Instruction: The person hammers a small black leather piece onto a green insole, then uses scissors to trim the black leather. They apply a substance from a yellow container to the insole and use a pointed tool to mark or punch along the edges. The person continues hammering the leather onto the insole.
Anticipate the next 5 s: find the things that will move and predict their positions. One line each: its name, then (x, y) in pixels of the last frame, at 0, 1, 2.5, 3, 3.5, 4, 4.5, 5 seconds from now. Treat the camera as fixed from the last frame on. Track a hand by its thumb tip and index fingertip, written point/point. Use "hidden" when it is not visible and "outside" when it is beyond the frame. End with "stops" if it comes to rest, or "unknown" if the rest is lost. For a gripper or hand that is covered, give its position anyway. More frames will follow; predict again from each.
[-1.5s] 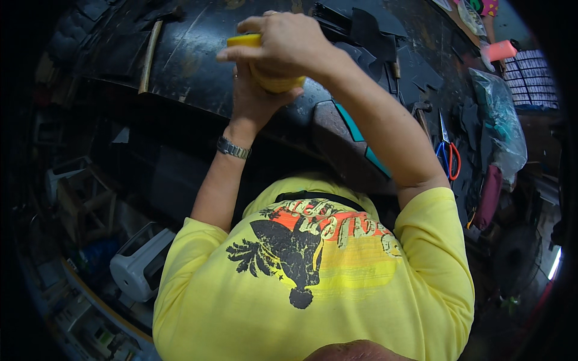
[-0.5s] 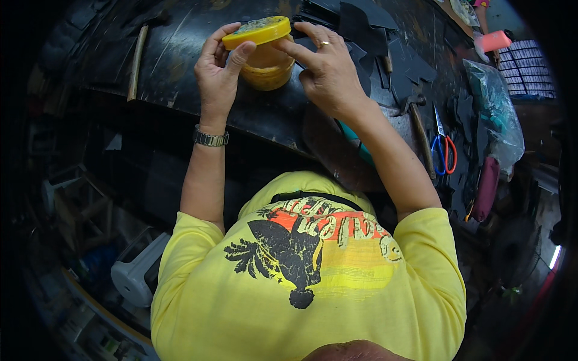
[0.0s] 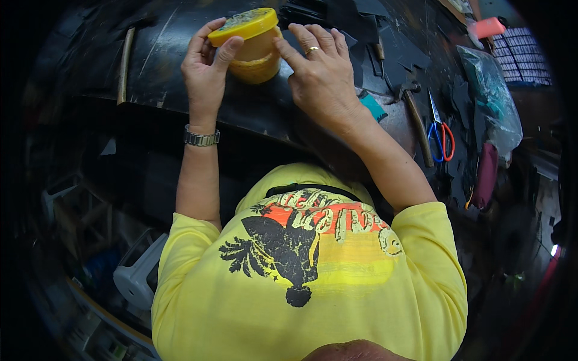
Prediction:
yellow jar lid: (242, 24) (245, 41) stops
teal and black leather piece: (371, 106) (345, 113) (339, 116) stops
left hand: (239, 44)/(223, 21) (338, 122)/(338, 88) (323, 145)/(336, 103) (328, 142)/(342, 100) (322, 120)/(338, 101) stops
right hand: (300, 69)/(276, 43) (351, 141)/(356, 103) (367, 134)/(359, 119) (351, 149)/(351, 125) (337, 161)/(344, 127) (345, 136)/(354, 110) (351, 150)/(352, 130) (344, 152)/(344, 124)

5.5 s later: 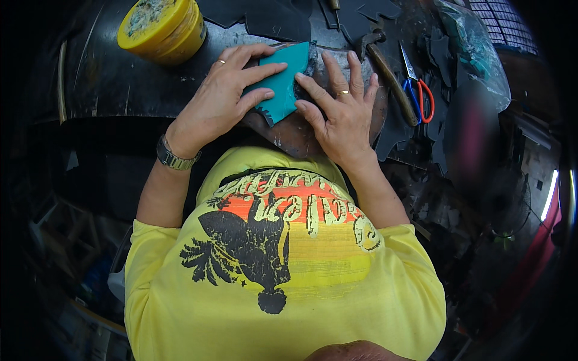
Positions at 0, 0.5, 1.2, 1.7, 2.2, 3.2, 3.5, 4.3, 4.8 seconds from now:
teal and black leather piece: (282, 79) (283, 80) (285, 78) (285, 77) (284, 77) (284, 73) (284, 73) (266, 85) (258, 89)
right hand: (297, 106)/(302, 75) (299, 94)/(314, 55) (302, 127)/(302, 94) (300, 136)/(305, 98) (297, 135)/(296, 97) (287, 115)/(305, 77) (286, 112)/(308, 69) (296, 85)/(291, 60) (125, 49)/(125, 3)

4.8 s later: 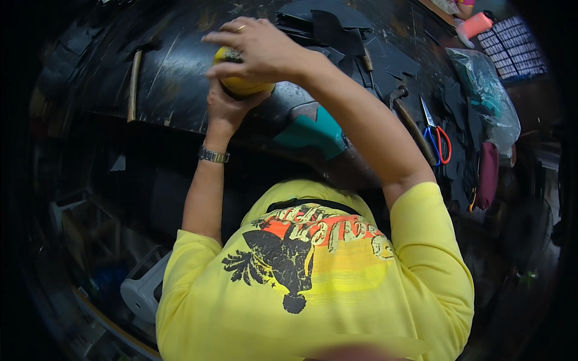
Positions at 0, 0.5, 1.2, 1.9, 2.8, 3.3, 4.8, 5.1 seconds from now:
yellow glue jar: (246, 81) (230, 74) (245, 55) stops
yellow jar lid: (233, 58) (225, 62) (233, 38) stops
teal and black leather piece: (312, 132) (312, 132) (312, 132) (419, 134) (454, 153) stops
teal and black leather piece: hidden hidden hidden hidden hidden (376, 82) (342, 152) (352, 166)
wooden-handled awl: (368, 61) (368, 61) (368, 61) (368, 61) (379, 53) (462, 128) (380, 175) (401, 174)
left hand: (270, 96)/(229, 57) (257, 92)/(228, 63) (259, 98)/(227, 70) (326, 136)/(334, 108) (364, 93)/(363, 81) (367, 83)/(367, 82) (350, 123)/(350, 98) (363, 132)/(366, 120)
right hand: (211, 77)/(212, 39) (210, 82)/(214, 36) (375, 142)/(383, 114) (454, 139)/(442, 120) (368, 58)/(380, 47) (454, 119)/(449, 119) (357, 167)/(366, 156) (378, 165)/(381, 158)

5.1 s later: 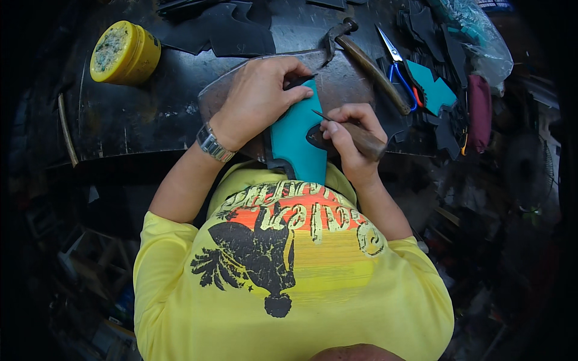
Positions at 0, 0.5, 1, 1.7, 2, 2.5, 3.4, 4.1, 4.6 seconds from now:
wooden-handled awl: (359, 139) (359, 100) (356, 100) (346, 104) (349, 104) (344, 106) (338, 109) (339, 102) (337, 102)
left hand: (303, 88)/(305, 72) (295, 101)/(305, 87) (296, 103)/(305, 90) (291, 109)/(302, 89) (291, 109)/(303, 88) (294, 105)/(300, 91) (289, 111)/(296, 93) (287, 111)/(291, 97) (287, 111)/(292, 96)
right hand: (329, 127)/(333, 117) (338, 97)/(341, 90) (337, 101)/(341, 93) (328, 100)/(334, 94) (328, 102)/(333, 96) (327, 104)/(331, 97) (321, 108)/(325, 100) stops

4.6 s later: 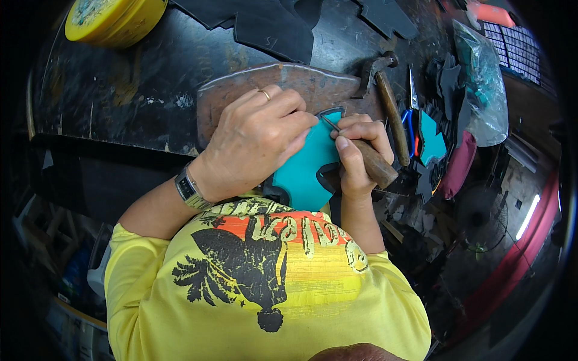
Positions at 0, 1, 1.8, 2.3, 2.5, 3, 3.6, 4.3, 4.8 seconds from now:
teal and black leather piece: (307, 165) (276, 145) (291, 152) (288, 153) (288, 154) (288, 153) (288, 152) (283, 154) (283, 155)
wooden-handled awl: (369, 161) (351, 155) (355, 170) (345, 171) (344, 172) (353, 172) (351, 171) (341, 173) (349, 172)
left hand: (298, 133)/(310, 120) (299, 110)/(305, 95) (292, 126)/(304, 114) (291, 125)/(301, 110) (287, 128)/(297, 111) unknown
right hand: (338, 139)/(343, 134) (327, 127)/(334, 126) (325, 141)/(336, 138) (318, 140)/(329, 137) (317, 141)/(327, 136) (323, 144)/(333, 140) (321, 142)/(331, 138) (314, 146)/(323, 140) (321, 143)/(328, 138)

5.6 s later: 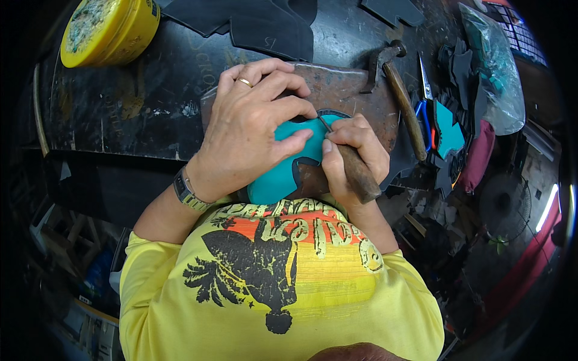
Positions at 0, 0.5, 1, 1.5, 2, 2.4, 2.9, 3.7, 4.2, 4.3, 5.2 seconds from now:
teal and black leather piece: (291, 157) (290, 157) (290, 158) (284, 153) (280, 152) (279, 151) (280, 154) (283, 155) (290, 156) (290, 157) (286, 161)
wooden-handled awl: (355, 170) (361, 170) (351, 173) (350, 167) (349, 158) (345, 154) (347, 151) (343, 167) (366, 161) (365, 162) (349, 167)
right hand: (326, 142)/(334, 138) (329, 142)/(337, 136) (324, 145)/(330, 139) (324, 140)/(331, 139) (322, 132)/(332, 133) (322, 131)/(329, 128) (321, 130)/(328, 126) (321, 138)/(329, 134) (331, 140)/(338, 134) (331, 140)/(338, 134) (320, 141)/(326, 136)

